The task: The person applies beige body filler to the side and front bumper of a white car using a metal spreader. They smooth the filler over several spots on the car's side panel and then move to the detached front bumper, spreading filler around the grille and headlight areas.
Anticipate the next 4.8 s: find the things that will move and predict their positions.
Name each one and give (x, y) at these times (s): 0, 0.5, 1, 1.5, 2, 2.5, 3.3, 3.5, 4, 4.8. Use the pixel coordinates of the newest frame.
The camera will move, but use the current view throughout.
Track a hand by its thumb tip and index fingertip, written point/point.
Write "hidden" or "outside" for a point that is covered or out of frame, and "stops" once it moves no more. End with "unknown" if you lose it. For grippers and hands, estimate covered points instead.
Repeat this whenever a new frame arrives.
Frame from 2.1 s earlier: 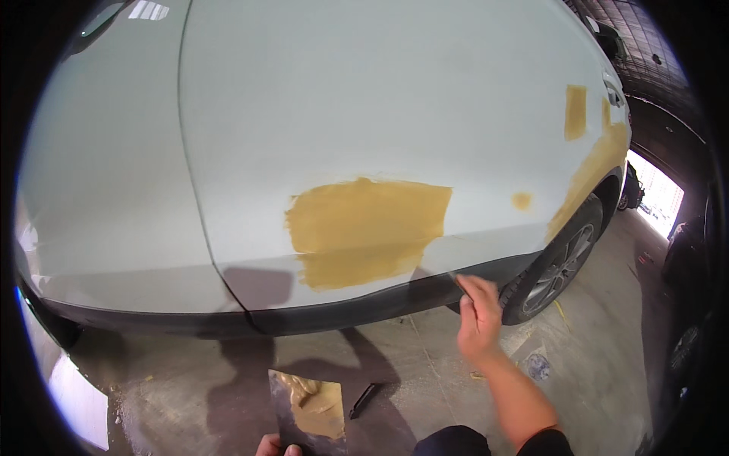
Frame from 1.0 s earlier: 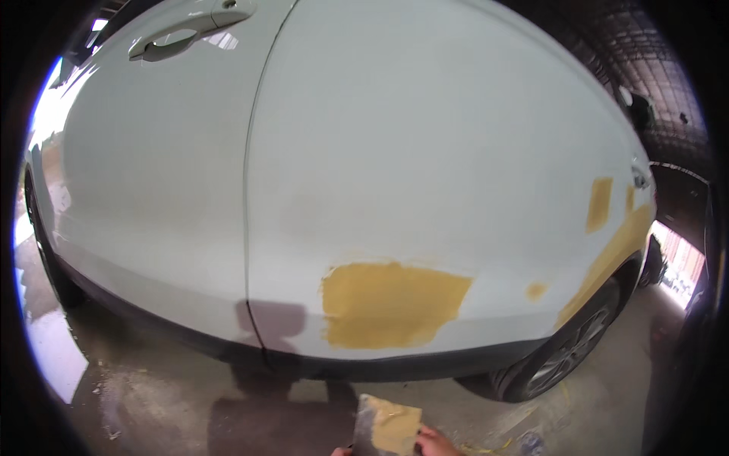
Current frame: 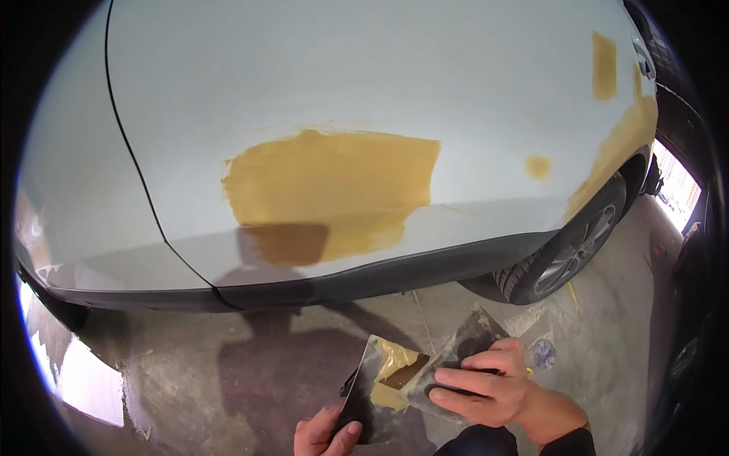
metal spreader blade: (458, 363) (523, 284) (548, 165) (531, 203) (533, 172) (568, 175) (565, 181) (543, 161) (522, 211) (520, 201)
metal palette with beige filler: (382, 388) (362, 368) (377, 364) (387, 369) (389, 369) (386, 375) (391, 377) (393, 376) (397, 385) (404, 383)
left hand: (360, 421)/(365, 419) (346, 398)/(353, 395) (357, 395)/(362, 390) (366, 401)/(371, 400) (367, 404)/(374, 401) (366, 410)/(371, 414) (369, 412)/(374, 417) (368, 411)/(373, 414) (373, 419)/(379, 420) (377, 417)/(380, 423)
right hand: (457, 395)/(432, 390) (524, 322)/(510, 305) (543, 187)/(533, 160) (539, 224)/(524, 199) (531, 196)/(521, 165) (572, 201)/(570, 165) (566, 200)/(557, 170) (545, 184)/(534, 152) (528, 232)/(512, 204) (520, 224)/(504, 193)

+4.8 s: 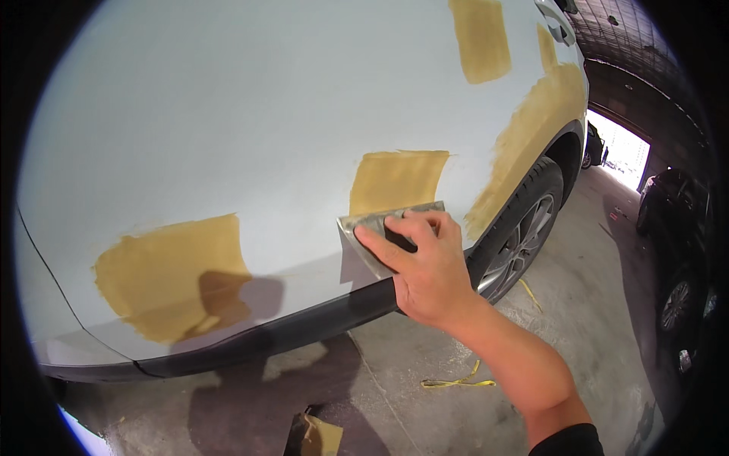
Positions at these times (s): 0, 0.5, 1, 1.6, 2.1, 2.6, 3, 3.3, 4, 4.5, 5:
metal spreader blade: (390, 236) (451, 324) (376, 392) (406, 174) (393, 233) (456, 292) (378, 413) (509, 411) hidden hidden hidden
metal palette with beige filler: (313, 438) outside (303, 449) (301, 431) (313, 435) outside outside hidden hidden hidden hidden
right hand: (400, 261)/(361, 234) (471, 346)/(464, 299) (388, 399)/(367, 388) (424, 204)/(388, 168) (402, 262)/(366, 231) (453, 308)/(445, 280) (388, 417)/(382, 404) (473, 443)/(456, 436) unknown

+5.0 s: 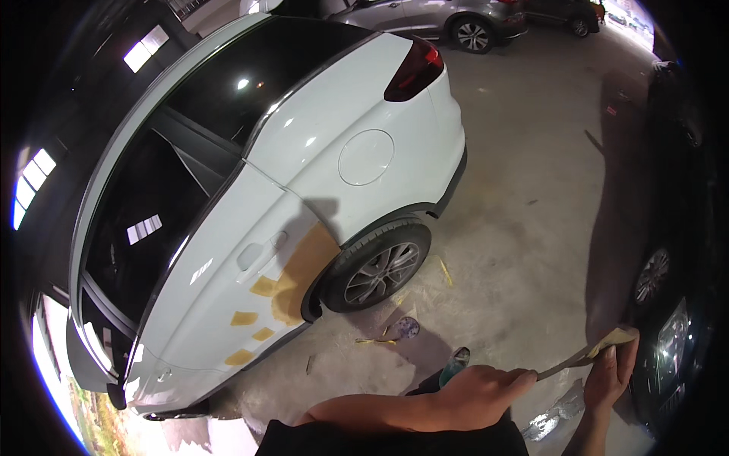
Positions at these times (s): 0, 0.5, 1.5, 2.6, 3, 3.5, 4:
metal spreader blade: (604, 345) (613, 223) (583, 54) (468, 15) (431, 16) (380, 14) (337, 24)
metal palette with beige filler: (563, 366) (611, 231) (575, 78) (469, 35) (426, 26) (386, 32) (344, 32)
left hand: (510, 394)/(529, 373) (608, 251)/(603, 232) (569, 78)/(569, 82) (468, 35)/(468, 38) (423, 24)/(424, 28) (384, 32)/(384, 34) (341, 36)/(343, 36)
right hand: (611, 350)/(615, 328) (615, 222)/(609, 213) (586, 57)/(579, 54) (472, 16)/(466, 15) (435, 14)/(429, 16) (382, 13)/(377, 15) (336, 22)/(334, 24)

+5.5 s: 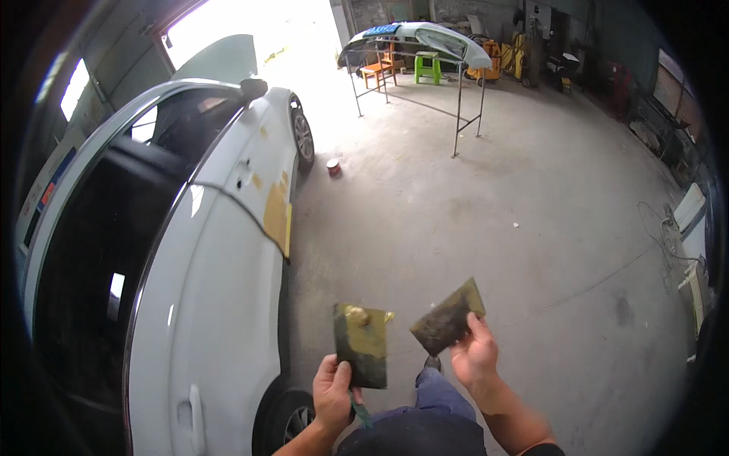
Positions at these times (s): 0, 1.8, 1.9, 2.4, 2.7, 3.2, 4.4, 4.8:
metal spreader blade: (448, 317) (349, 57) (351, 55) (332, 51) (325, 51) (320, 48) hidden hidden
metal palette with beige filler: (361, 344) (333, 58) (336, 56) (319, 48) (314, 48) (317, 45) (347, 32) (349, 32)
green plastic spreader: (361, 412) (341, 62) (344, 65) (354, 48) (347, 55) (355, 90) (346, 29) (348, 29)
left hand: (343, 365)/(351, 362) (333, 60)/(336, 60) (335, 58)/(337, 58) (318, 48)/(320, 49) (312, 48)/(313, 48) (313, 44)/(315, 46) (345, 31)/(345, 32) (348, 31)/(349, 32)
right hand: (472, 316)/(465, 305) (347, 70)/(342, 77) (347, 68)/(343, 75) (355, 47)/(354, 48) (346, 54)/(346, 56) (350, 89)/(353, 93) (344, 31)/(345, 28) (346, 30)/(348, 28)

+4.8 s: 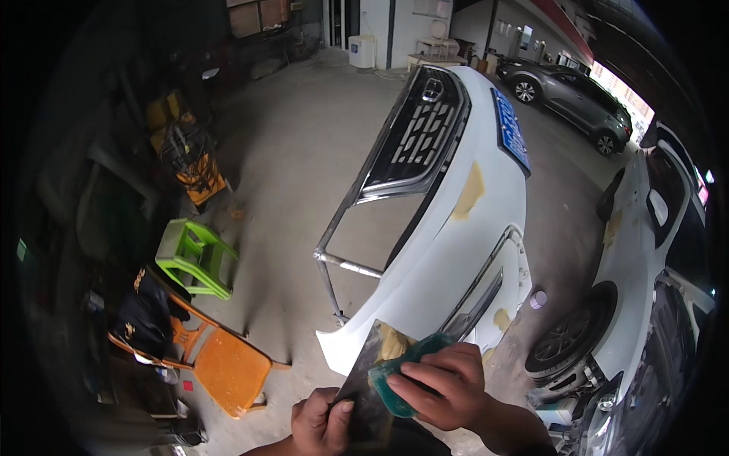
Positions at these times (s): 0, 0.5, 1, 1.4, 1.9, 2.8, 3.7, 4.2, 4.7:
metal palette with beige filler: (374, 382) (399, 316) (358, 263) (346, 243) (350, 245) (351, 251) (351, 258) (345, 261) (351, 259)
green plastic spreader: (408, 372) (462, 294) (504, 161) (490, 162) (490, 158) (471, 200) (479, 228) (490, 155) (478, 171)
left hand: (345, 402)/(340, 400) (357, 317)/(359, 321) (333, 253)/(336, 260) (325, 234)/(328, 243) (328, 236)/(330, 245) (330, 237)/(330, 248) (330, 242)/(330, 252) (322, 249)/(321, 260) (331, 245)/(332, 257)
right hand: (404, 393)/(390, 381) (456, 305)/(457, 287) (503, 166)/(501, 161) (493, 168)/(485, 159) (495, 165)/(485, 157) (481, 213)/(468, 193) (476, 238)/(470, 219) (495, 159)/(488, 153) (489, 181)/(479, 168)

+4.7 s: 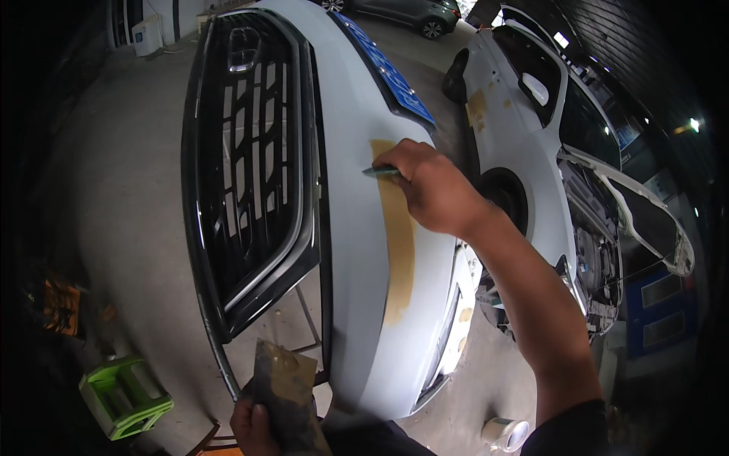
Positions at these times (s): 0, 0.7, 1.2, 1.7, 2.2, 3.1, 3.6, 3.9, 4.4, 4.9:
metal palette with beige filler: (284, 392) (278, 397) (308, 401) (352, 409) (345, 401) (283, 376) (287, 379) (287, 385) (310, 391) (358, 400)
green plastic spreader: (382, 171) (393, 318) (426, 332) (407, 415) (431, 378) (406, 146) (419, 227) (418, 271) (399, 340) (419, 417)
left hand: (252, 402)/(263, 403) (246, 406)/(255, 410) (268, 411)/(274, 410) (310, 429)/(310, 421) (297, 430)/(301, 411) (249, 395)/(259, 398) (253, 396)/(262, 397) (253, 402)/(262, 403) (270, 407)/(278, 407) (320, 419)/(323, 410)
right hand: (405, 183)/(381, 167) (410, 326)/(389, 306) (425, 340)/(421, 328) (392, 439)/(383, 436) (425, 388)/(425, 378) (417, 154)/(401, 144) (442, 242)/(418, 219) (439, 285)/(419, 261) (415, 349)/(398, 330) (411, 439)/(412, 426)

